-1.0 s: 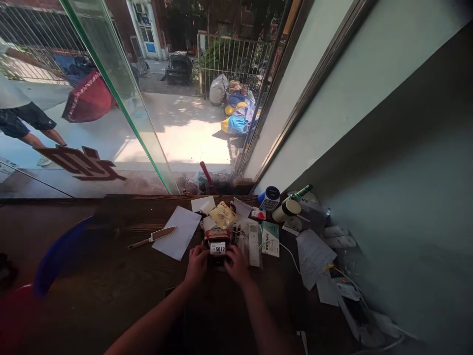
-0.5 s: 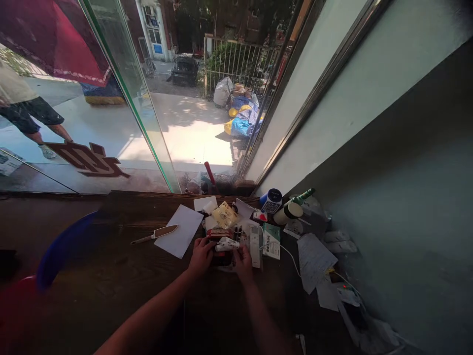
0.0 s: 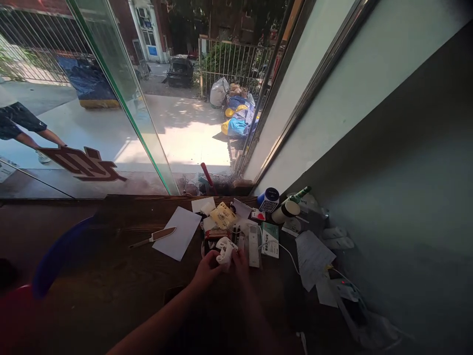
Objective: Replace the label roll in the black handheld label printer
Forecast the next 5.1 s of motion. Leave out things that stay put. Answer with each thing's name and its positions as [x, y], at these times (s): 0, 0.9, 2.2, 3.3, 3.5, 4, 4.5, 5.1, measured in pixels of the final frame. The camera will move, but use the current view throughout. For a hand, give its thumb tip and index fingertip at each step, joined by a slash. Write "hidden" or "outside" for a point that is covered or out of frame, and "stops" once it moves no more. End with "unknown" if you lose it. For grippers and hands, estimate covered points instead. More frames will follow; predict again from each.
printed number label strip: [225, 247] [247, 246] [195, 272] [211, 312] [216, 281] [194, 248] [194, 248] [198, 263]
leftover white label paper: [224, 256] [211, 259] [183, 293] outside [114, 334] [166, 224] [176, 220] [176, 220]
left hand: [226, 263]/[222, 259] [198, 258]/[195, 259] [187, 262]/[184, 272] [157, 301]/[151, 318] [136, 274]/[135, 287] [161, 232]/[162, 228] [177, 262]/[177, 263] [200, 260]/[197, 257]
right hand: [233, 247]/[230, 250] [251, 248]/[249, 255] [208, 262]/[214, 275] [210, 279]/[213, 293] [209, 259]/[215, 272] [222, 246]/[218, 238] [264, 272]/[263, 269] [208, 280]/[204, 279]

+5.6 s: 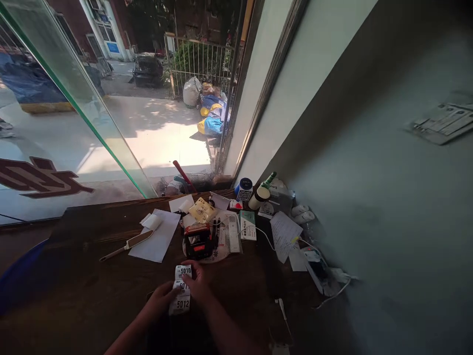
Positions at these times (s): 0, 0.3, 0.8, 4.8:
printed number label strip: [182, 289] [179, 305] [177, 295] hidden
left hand: [182, 285]/[184, 284] [179, 294]/[176, 300] [176, 287]/[167, 297] unknown
right hand: [180, 276]/[182, 263] [180, 297]/[183, 288] [189, 284]/[187, 283] unknown

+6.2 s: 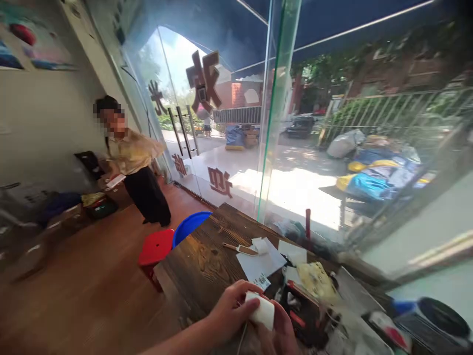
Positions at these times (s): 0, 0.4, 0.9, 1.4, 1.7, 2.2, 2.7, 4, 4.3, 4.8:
full white label roll: [260, 311] [253, 316] [219, 308] [215, 301] [215, 302] [209, 302] [212, 306] [208, 312] [203, 309] [206, 308]
left hand: [262, 307]/[265, 300] [245, 321]/[250, 304] [210, 317]/[217, 294] [208, 296]/[211, 291] [206, 295]/[208, 300] [203, 298]/[202, 298] [200, 297]/[202, 305] [199, 304]/[200, 306] [198, 301]/[196, 304] [199, 292]/[201, 302]
right hand: [263, 323]/[265, 300] [256, 330]/[268, 300] [215, 317]/[237, 297] [216, 310]/[230, 299] [212, 311]/[230, 298] [207, 306]/[221, 294] [209, 314]/[226, 299] [207, 317]/[221, 300] [202, 317]/[214, 297] [202, 317]/[215, 296]

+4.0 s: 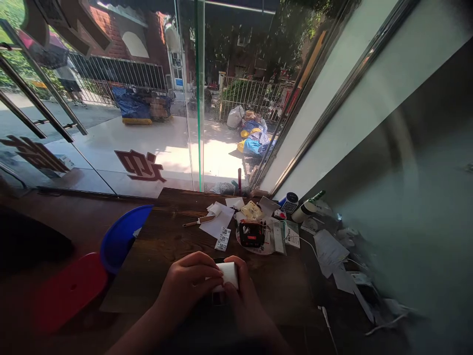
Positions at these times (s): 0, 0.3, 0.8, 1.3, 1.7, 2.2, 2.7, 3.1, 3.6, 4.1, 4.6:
full white label roll: [226, 276] [222, 278] [221, 276] [226, 269] [226, 271] [224, 268] [223, 269] [225, 268] [224, 270] stops
left hand: [221, 277]/[222, 278] [219, 277]/[217, 280] [214, 271]/[217, 276] [216, 271]/[216, 270] [217, 271]/[221, 273] [219, 268]/[217, 269] [214, 264]/[214, 269] [218, 266]/[216, 267] [218, 266]/[217, 270] [214, 262]/[212, 268] [213, 264]/[214, 268]
right hand: [226, 280]/[225, 262] [222, 284]/[220, 265] [219, 285]/[218, 264] [226, 275]/[225, 258] [225, 278]/[224, 258] [224, 274]/[223, 257] [222, 276]/[221, 258] [224, 274]/[224, 257] [223, 276]/[223, 257] [220, 275]/[220, 258] [219, 273]/[218, 259]

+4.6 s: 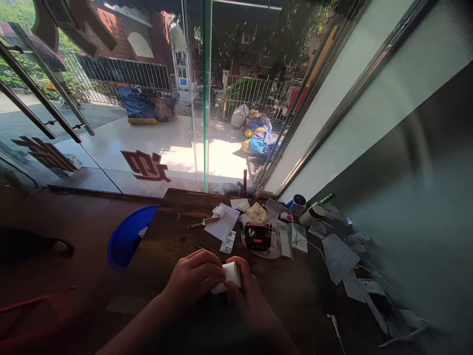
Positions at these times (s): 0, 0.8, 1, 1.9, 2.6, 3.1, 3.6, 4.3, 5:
full white label roll: [229, 276] [230, 270] [229, 267] [211, 266] [227, 268] [226, 260] [223, 255] [256, 259] [266, 235]
blue plastic basin: [130, 237] [130, 237] [130, 237] [130, 237] [127, 236] [130, 231] [133, 228] stops
left hand: [222, 272]/[223, 276] [222, 271]/[224, 272] [222, 271]/[226, 271] [202, 273]/[199, 280] [120, 253]/[120, 252] unknown
right hand: [227, 281]/[226, 265] [229, 267]/[227, 263] [230, 263]/[227, 262] [214, 256]/[213, 265] [233, 253]/[227, 260] [233, 247]/[229, 255] [230, 246]/[225, 253] [263, 253]/[257, 255] [265, 235]/[267, 235]

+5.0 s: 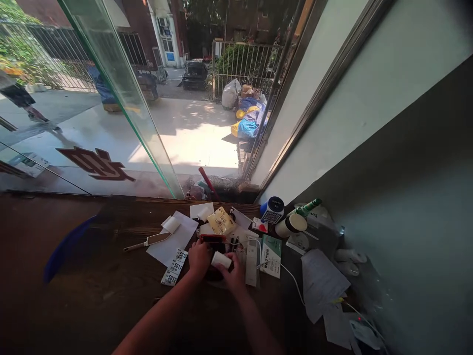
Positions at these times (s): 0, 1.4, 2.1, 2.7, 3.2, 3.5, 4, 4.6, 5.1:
full white label roll: [221, 260] [218, 252] [224, 253] [223, 255] [220, 255] [213, 253] [210, 253] [217, 253] [217, 254]
left hand: [208, 250]/[209, 250] [206, 250]/[208, 251] [208, 247]/[209, 250] [204, 258]/[212, 252] [204, 252]/[207, 250] [202, 253]/[206, 256] [201, 250]/[206, 248] [213, 258]/[218, 251] [213, 260]/[213, 256]
right hand: [218, 263]/[224, 259] [217, 255]/[219, 252] [224, 254]/[226, 251] [223, 256]/[225, 253] [220, 256]/[222, 253] [214, 256]/[213, 253] [216, 255]/[211, 252] [218, 265]/[214, 265] [217, 265]/[213, 264]

